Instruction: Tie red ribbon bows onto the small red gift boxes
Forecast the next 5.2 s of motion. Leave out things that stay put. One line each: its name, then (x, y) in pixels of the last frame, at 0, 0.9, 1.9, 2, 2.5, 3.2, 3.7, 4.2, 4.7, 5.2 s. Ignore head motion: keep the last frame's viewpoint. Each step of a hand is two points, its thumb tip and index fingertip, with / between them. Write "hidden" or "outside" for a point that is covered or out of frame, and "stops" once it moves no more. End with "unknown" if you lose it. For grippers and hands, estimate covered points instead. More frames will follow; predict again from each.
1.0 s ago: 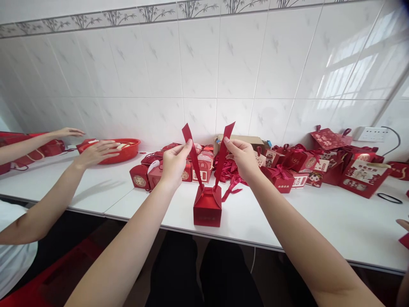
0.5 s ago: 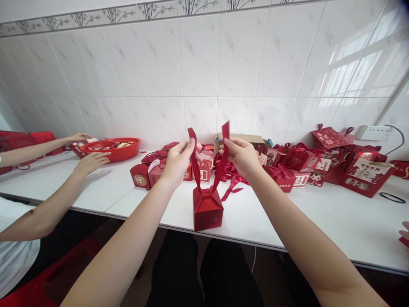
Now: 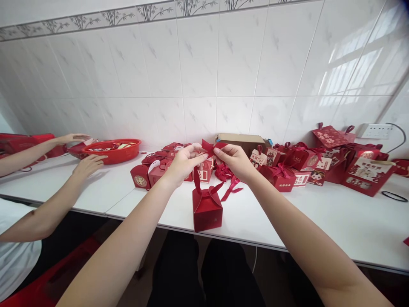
red satin ribbon: (208, 152) (207, 179) (205, 197) (205, 197) (207, 198) (214, 187) (207, 188) (208, 190) (206, 188) (204, 189)
left hand: (209, 156)/(205, 155) (178, 168)/(180, 157) (200, 197)/(193, 192) (200, 197)/(193, 194) (198, 200)/(184, 203) (208, 187)/(203, 176) (203, 186)/(197, 178) unknown
right hand: (214, 150)/(215, 159) (242, 170)/(245, 180) (211, 196)/(214, 186) (210, 196)/(218, 192) (221, 193)/(231, 201) (225, 190)/(224, 187) (210, 191)/(206, 191) (211, 191)/(206, 191) (203, 196)/(200, 200) (204, 192)/(205, 194)

